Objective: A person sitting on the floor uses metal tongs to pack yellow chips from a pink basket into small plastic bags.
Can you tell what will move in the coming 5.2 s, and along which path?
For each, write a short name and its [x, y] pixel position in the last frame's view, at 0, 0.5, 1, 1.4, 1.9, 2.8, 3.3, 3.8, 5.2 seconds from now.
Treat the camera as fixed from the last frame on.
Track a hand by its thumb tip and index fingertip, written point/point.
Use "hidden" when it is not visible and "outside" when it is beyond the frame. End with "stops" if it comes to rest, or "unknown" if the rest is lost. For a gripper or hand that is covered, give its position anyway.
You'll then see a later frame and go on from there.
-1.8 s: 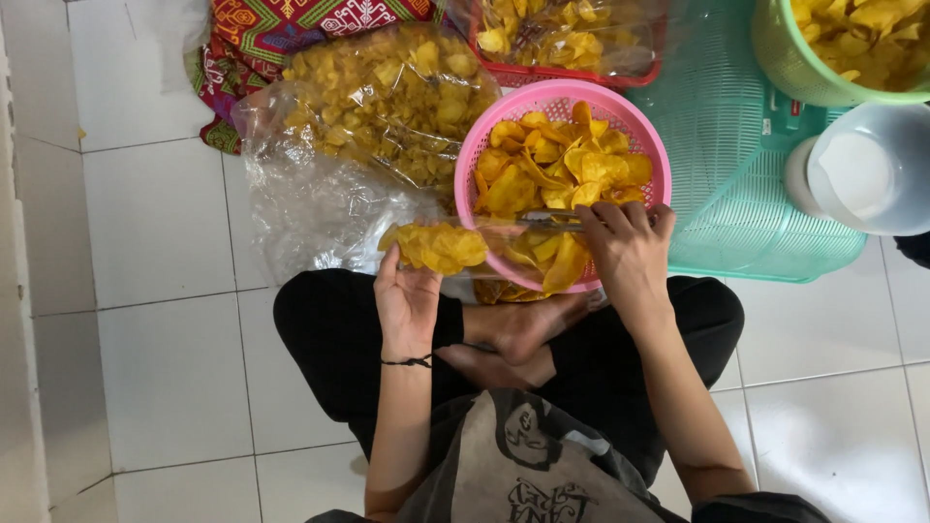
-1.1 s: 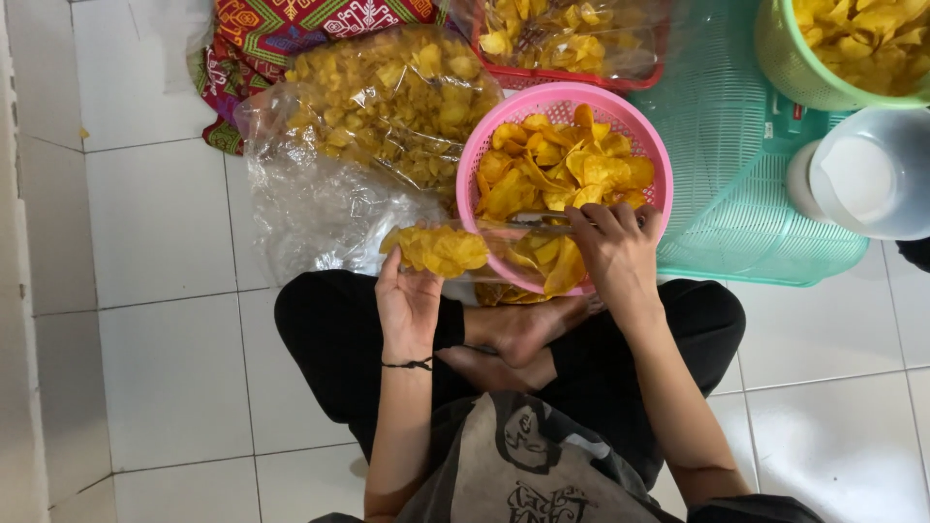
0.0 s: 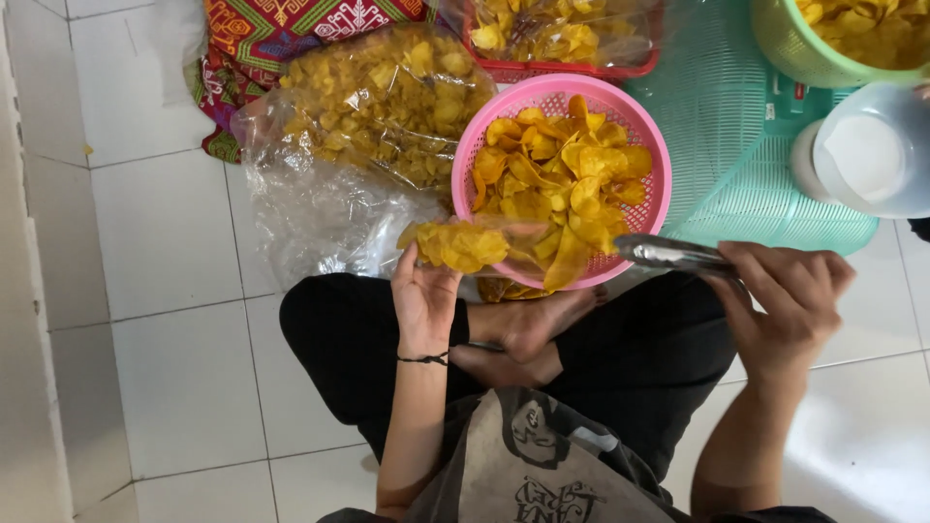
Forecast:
metal tongs: [683, 257] [668, 265] [650, 271] [645, 271] [634, 271] [628, 275] [614, 271] [626, 269] [590, 238]
small plastic bag filled with chips: [468, 245] [485, 246] [484, 243] [491, 246] [488, 249] [494, 253] [500, 254] [490, 249] [519, 270]
small bunch of yellow chips: [596, 232] [560, 258] [520, 246] [517, 250] [514, 253] [519, 259] [522, 262] [511, 252] hidden
left hand: [411, 245]/[431, 230] [429, 241]/[436, 229] [429, 242]/[440, 223] [444, 242]/[448, 218] [435, 243]/[459, 209] [458, 251]/[445, 211] [475, 255]/[461, 211] [472, 251]/[451, 205] [499, 268]/[490, 226]
right hand: [698, 274]/[724, 246] [691, 264]/[686, 249] [675, 264]/[672, 258] [669, 259]/[663, 258] [660, 258]/[658, 254] [655, 276]/[654, 255] [635, 267]/[634, 249] [653, 280]/[655, 250] [577, 319]/[566, 311]

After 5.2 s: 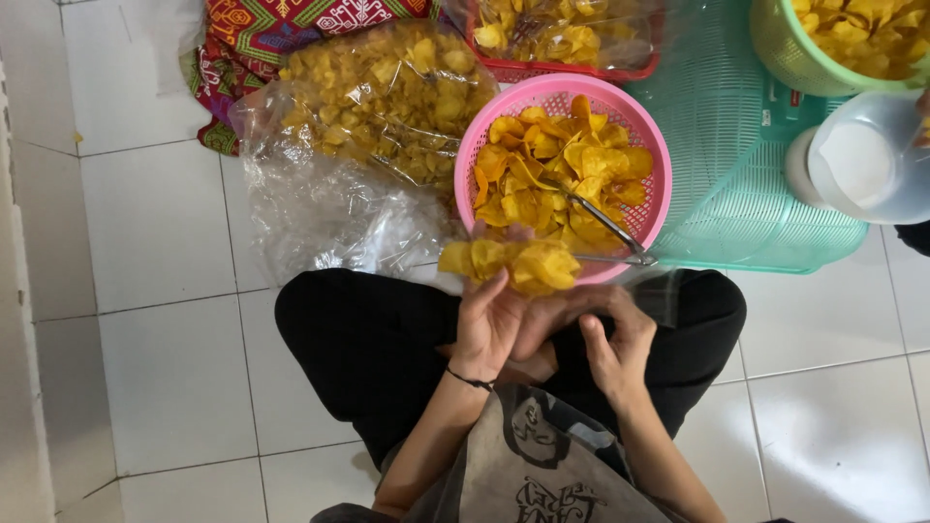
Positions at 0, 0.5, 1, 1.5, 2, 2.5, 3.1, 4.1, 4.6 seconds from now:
small plastic bag filled with chips: [523, 266] [525, 316] [561, 305] [587, 281] [587, 323] [570, 350] [692, 247] [624, 79] [584, 45]
left hand: [503, 263]/[494, 221] [454, 293]/[482, 280] [498, 326]/[507, 279] [543, 323]/[532, 293] [567, 355]/[565, 302] [575, 381]/[587, 338] [537, 349]/[538, 303] [519, 324]/[516, 295] [518, 319]/[518, 294]
right hand: [581, 315]/[569, 307] [560, 337]/[565, 338] [623, 330]/[606, 323] [651, 276]/[630, 285] [630, 324]/[631, 326] [603, 365]/[594, 349] [749, 252]/[751, 246] [678, 116]/[677, 117] [640, 80]/[635, 83]

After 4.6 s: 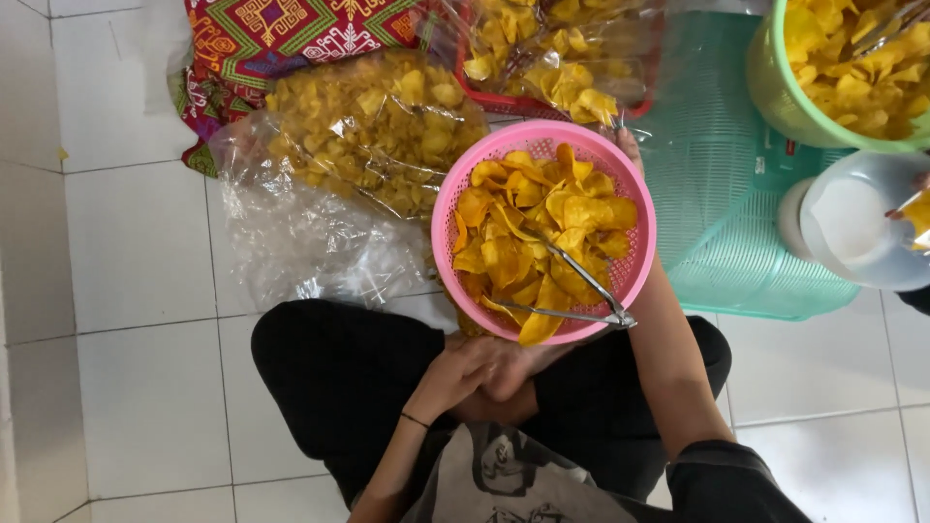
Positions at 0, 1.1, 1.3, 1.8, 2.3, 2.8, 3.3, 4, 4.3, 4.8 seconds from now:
small plastic bag filled with chips: [573, 93] [530, 82] [541, 97] stops
small empty clear plastic bag: hidden hidden hidden hidden hidden hidden hidden [384, 295] [394, 331] [489, 408]
left hand: [492, 362]/[494, 336] [473, 368]/[477, 336] [461, 363]/[467, 336] [401, 315]/[372, 274] [373, 295]/[358, 279] [356, 298]/[329, 299] [403, 318]/[382, 283] [383, 322]/[375, 283] [400, 361]/[405, 323] [475, 424]/[490, 367]
right hand: [623, 134]/[620, 135] [614, 100]/[587, 84] [634, 133]/[599, 115] [645, 299]/[633, 287] [618, 305]/[604, 295] [618, 300]/[601, 294] [616, 300]/[597, 297] [600, 331]/[590, 334] [531, 383]/[524, 387] [500, 414]/[502, 405]

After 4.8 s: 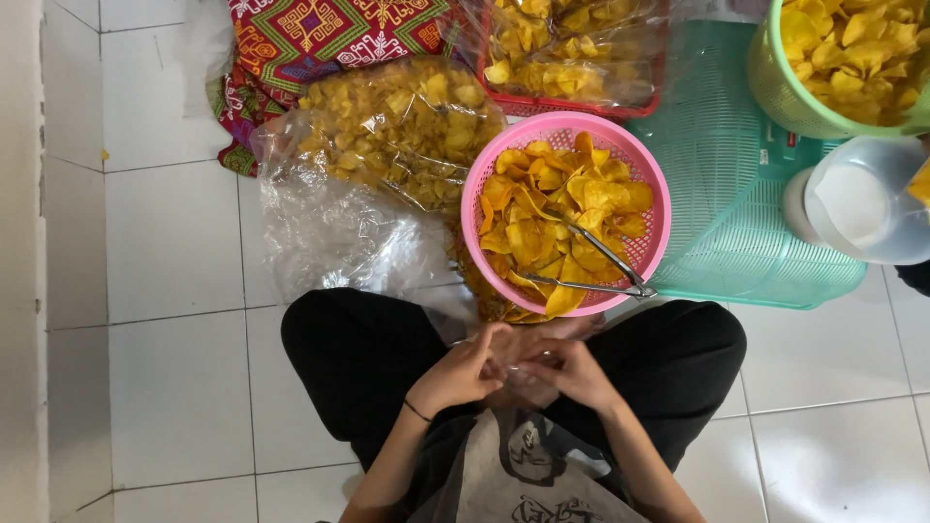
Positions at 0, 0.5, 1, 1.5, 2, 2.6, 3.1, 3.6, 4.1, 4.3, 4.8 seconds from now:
small empty clear plastic bag: [509, 366] [538, 370] [584, 375] [552, 391] [563, 371] [559, 367] [546, 364] [522, 367] [507, 358] [503, 361] [510, 366]
small empty clear plastic bag: hidden [486, 359] [401, 288] [389, 274] stops
left hand: [495, 383]/[508, 327] [474, 340]/[467, 341] [468, 328]/[446, 316] [457, 323]/[446, 284] [503, 362]/[495, 354] [510, 356]/[510, 347] [515, 373]/[526, 355] [517, 382]/[530, 368] [514, 386]/[514, 379] [515, 388]/[508, 375] [497, 342]/[489, 344]
right hand: [520, 371]/[521, 364] [578, 374]/[576, 370] [634, 376]/[634, 374] [632, 377]/[630, 372] [629, 369]/[623, 362] [619, 376]/[615, 363] [569, 390]/[577, 335] [544, 388]/[543, 339] [531, 377]/[524, 348] [523, 383]/[517, 359] [542, 370]/[543, 359]

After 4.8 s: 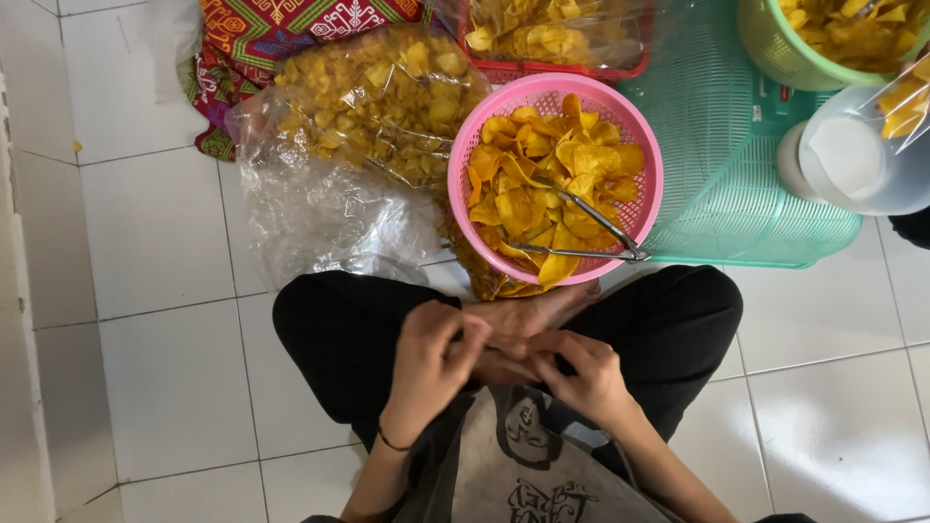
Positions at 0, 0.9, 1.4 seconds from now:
small empty clear plastic bag: [503, 356] [474, 333] [458, 298]
left hand: [487, 333]/[480, 336] [378, 301]/[430, 279] [397, 269]/[377, 236]
right hand: [536, 358]/[536, 347] [538, 377]/[549, 372] [523, 367]/[519, 333]

